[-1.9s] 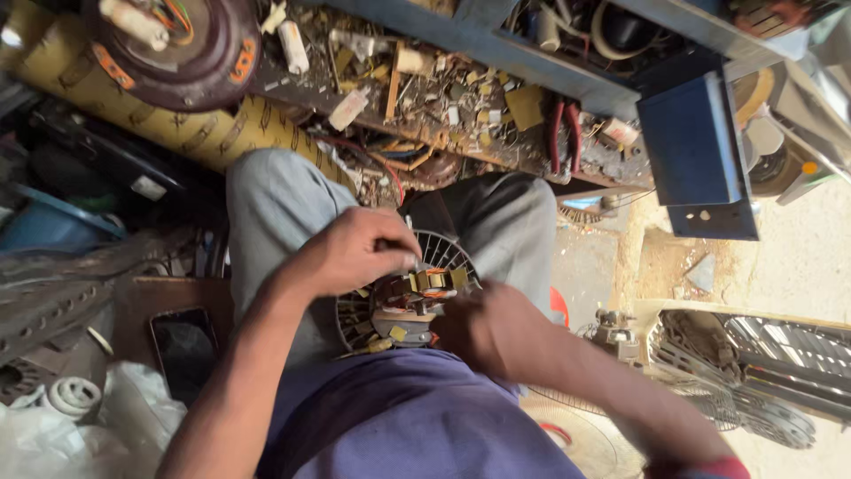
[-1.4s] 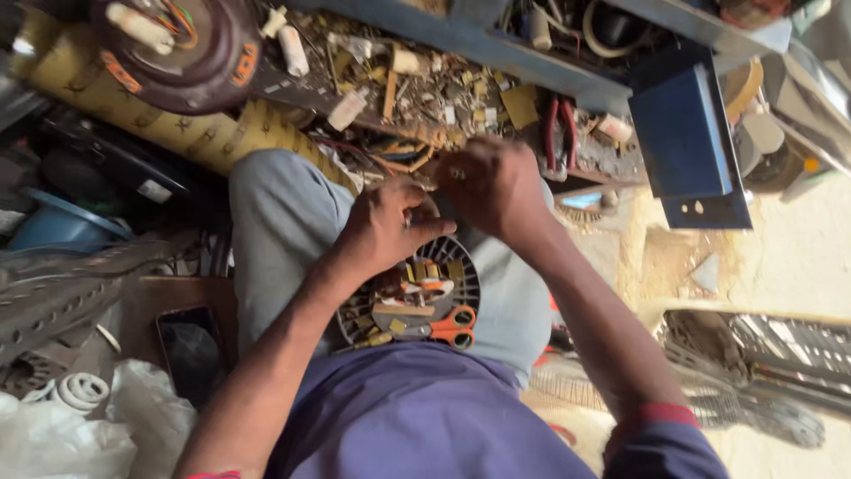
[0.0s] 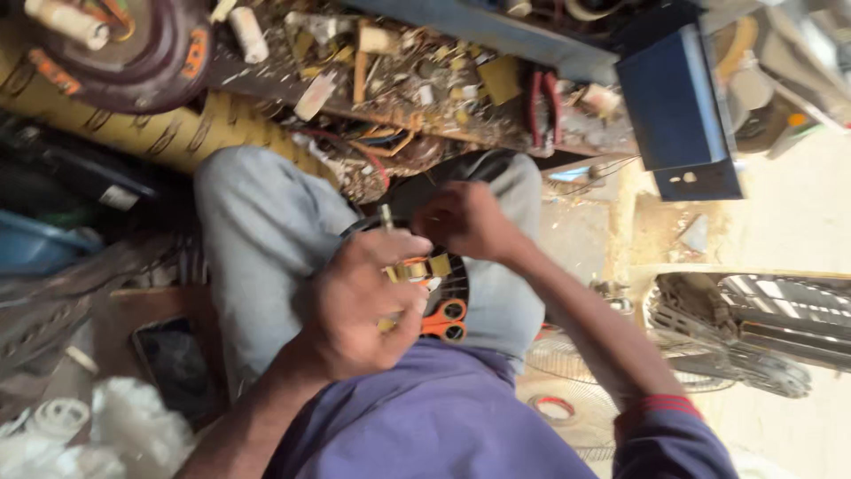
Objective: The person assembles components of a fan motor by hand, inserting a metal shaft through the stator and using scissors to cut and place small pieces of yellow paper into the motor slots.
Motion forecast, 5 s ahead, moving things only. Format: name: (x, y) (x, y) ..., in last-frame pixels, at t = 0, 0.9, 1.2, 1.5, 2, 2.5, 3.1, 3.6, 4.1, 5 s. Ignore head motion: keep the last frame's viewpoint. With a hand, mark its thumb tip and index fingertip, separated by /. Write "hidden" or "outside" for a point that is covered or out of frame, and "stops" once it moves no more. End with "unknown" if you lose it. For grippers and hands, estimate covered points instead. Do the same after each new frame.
left hand: (422, 293)/(413, 288) (408, 235)/(404, 224) (421, 300)/(422, 284) (417, 237)/(407, 224) (420, 249)/(414, 245) (418, 306)/(417, 289) (409, 231)/(396, 223) (415, 241)/(413, 234) (422, 303)/(424, 285) (424, 211)/(406, 208)
right hand: (422, 224)/(416, 218) (431, 266)/(432, 255) (451, 231)/(450, 224) (430, 249)/(423, 228) (426, 203)/(423, 201) (462, 270)/(455, 261) (425, 243)/(432, 235) (429, 201)/(426, 193) (450, 235)/(446, 227) (438, 168)/(436, 162)

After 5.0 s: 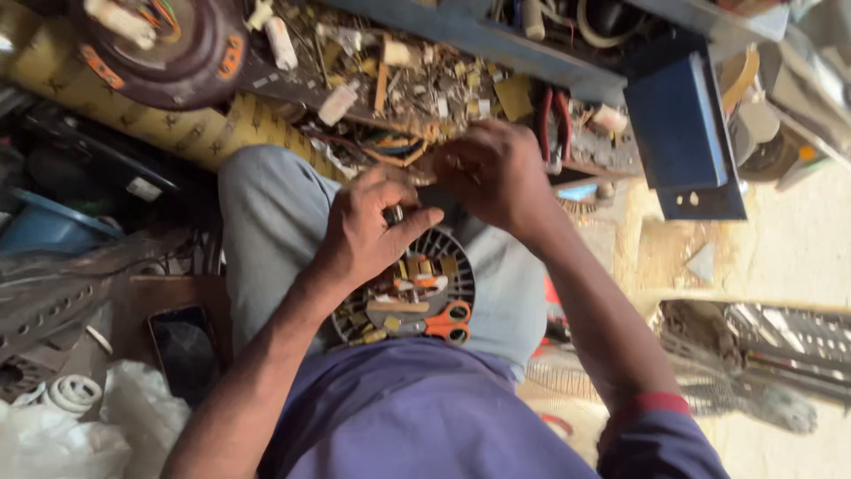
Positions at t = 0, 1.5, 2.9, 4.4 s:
thin copper wire: hidden (423, 209) (449, 203) hidden
left hand: (431, 211)/(413, 208) (405, 252)/(409, 244) (418, 262)/(421, 242) (424, 293)/(429, 285)
right hand: (444, 170)/(443, 164) (430, 296)/(427, 288) (461, 316)/(461, 305) (439, 234)/(431, 227)

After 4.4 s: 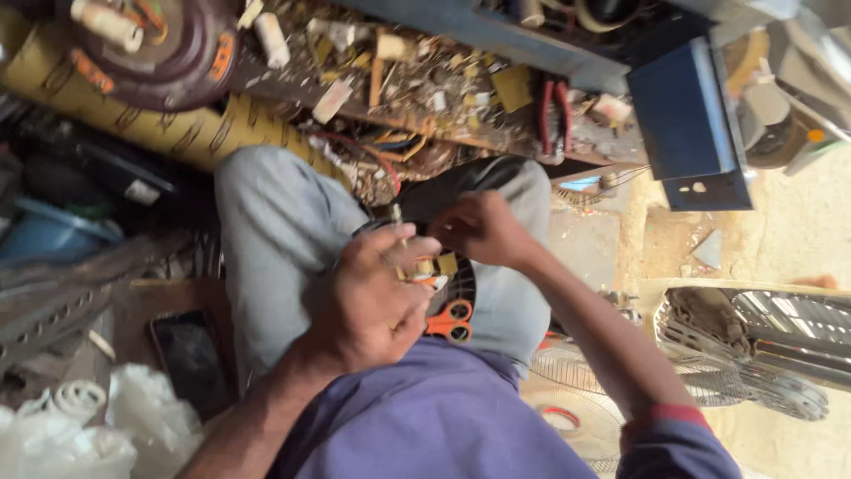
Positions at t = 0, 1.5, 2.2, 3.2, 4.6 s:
thin copper wire: hidden (454, 171) (413, 166) hidden (418, 190)
left hand: (420, 298)/(425, 290) (424, 304)/(428, 285) (433, 305)/(425, 228) (433, 235)/(435, 216) (407, 280)/(386, 224)
right hand: (435, 235)/(427, 228) (452, 251)/(445, 248) (470, 238)/(467, 238) (479, 231)/(441, 223) (454, 269)/(445, 246)

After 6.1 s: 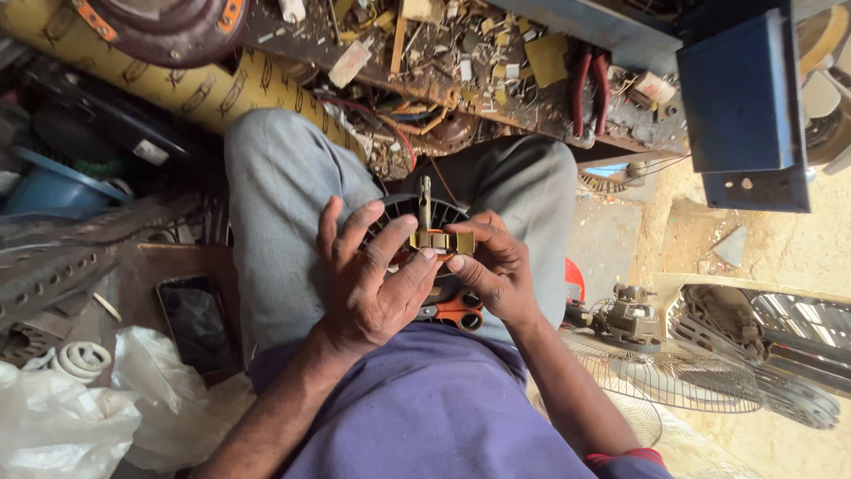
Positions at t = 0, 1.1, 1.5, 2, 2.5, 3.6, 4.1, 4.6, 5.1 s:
fan motor stator with metal shaft: (431, 246) (452, 266) (426, 248) (423, 250) (437, 253) (429, 241) stops
orange-handled scissors: (451, 311) (451, 311) (451, 311) (451, 311) (451, 311) (451, 311) (451, 311) (451, 311) (422, 294)
yellow paper sheet: (547, 60) (547, 60) (547, 60) (547, 60) (547, 60) (534, 41) (540, 80) (444, 228) (407, 236)
left hand: (437, 260)/(429, 251) (404, 275)/(400, 233) (393, 268)/(385, 230) (423, 269)/(427, 196) (409, 258)/(411, 207) (329, 189)/(328, 175) (364, 179)/(361, 148) (420, 239)/(420, 191) (386, 238)/(379, 203)
right hand: (453, 263)/(453, 233) (499, 225)/(481, 225) (455, 267)/(449, 235) (452, 274)/(450, 244) (473, 282)/(463, 248) (535, 61)/(552, 27) (541, 94)/(548, 66) (491, 256)/(492, 236) (462, 317)/(433, 284)

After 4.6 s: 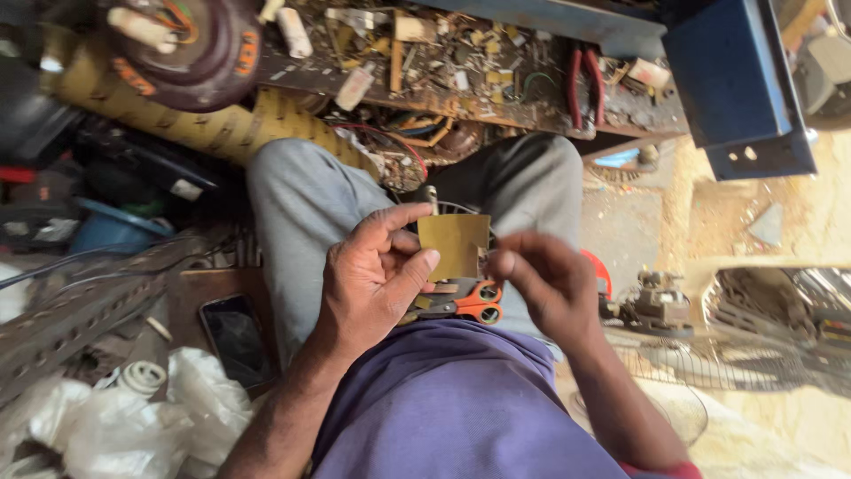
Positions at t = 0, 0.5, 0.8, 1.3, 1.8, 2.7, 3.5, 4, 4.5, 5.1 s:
orange-handled scissors: (469, 305) (441, 308) (505, 345) (448, 337) (447, 336) (451, 326) (454, 327) (457, 335) (447, 349) (443, 336)
yellow paper sheet: (453, 245) (422, 252) (409, 250) (435, 264) (437, 265) (455, 279) (460, 289) (468, 296) (425, 266) (425, 265)
cut yellow paper strips: hidden hidden hidden hidden hidden hidden hidden (448, 313) (399, 294) (398, 303)
left hand: (432, 257)/(429, 211) (400, 257)/(392, 225) (386, 255)/(378, 228) (414, 268)/(409, 244) (416, 266)/(411, 243) (435, 281)/(435, 258) (436, 274)/(439, 263) (446, 290)/(448, 272) (427, 272)/(431, 263) (420, 268)/(413, 266)
right hand: (502, 269)/(502, 250) (479, 331)/(449, 300) (504, 370)/(483, 324) (448, 388)/(426, 314) (445, 384)/(427, 313) (458, 362)/(445, 312) (452, 362)/(445, 299) (454, 359)/(448, 309) (463, 380)/(441, 330) (443, 379)/(429, 311)

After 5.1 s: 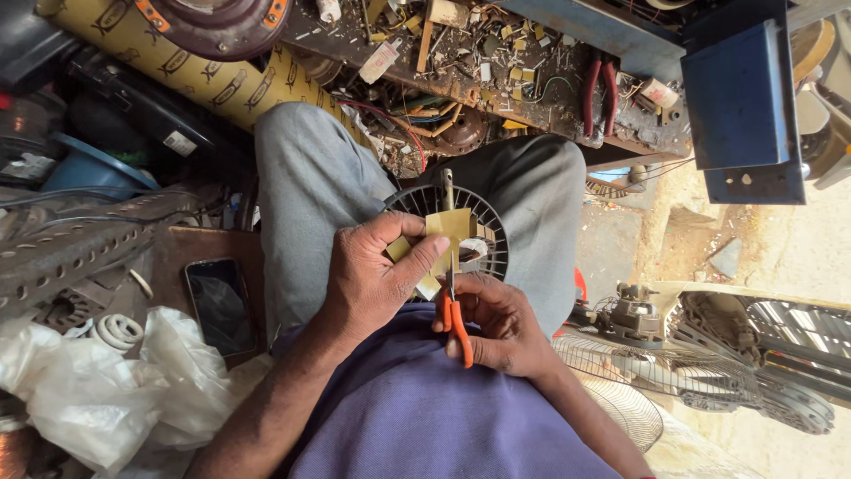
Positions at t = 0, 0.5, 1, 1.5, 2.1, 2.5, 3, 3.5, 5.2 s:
orange-handled scissors: (453, 313) (453, 312) (452, 312) (450, 311) (452, 316) (453, 325) (486, 314) stops
yellow paper sheet: (447, 237) (446, 235) (452, 249) (455, 259) (463, 269) (450, 270) (445, 283) (540, 97) (540, 97)
cut yellow paper strips: (415, 273) (418, 274) (426, 286) (432, 299) (435, 316) (455, 307) (448, 305) (436, 301) hidden
left hand: (441, 239)/(433, 237) (439, 237)/(428, 236) (448, 250)/(440, 246) (452, 264)/(447, 257) (466, 276)/(460, 265) (467, 276)/(466, 271) (464, 289)/(463, 277) (435, 276)/(439, 269) (416, 269)/(414, 259)
right hand: (450, 355)/(442, 287) (451, 355)/(442, 287) (450, 343)/(446, 289) (455, 337)/(455, 266) (464, 341)/(457, 283) (482, 347)/(467, 294) (483, 331)/(478, 297) (565, 143)/(574, 129) (475, 316)/(472, 307)

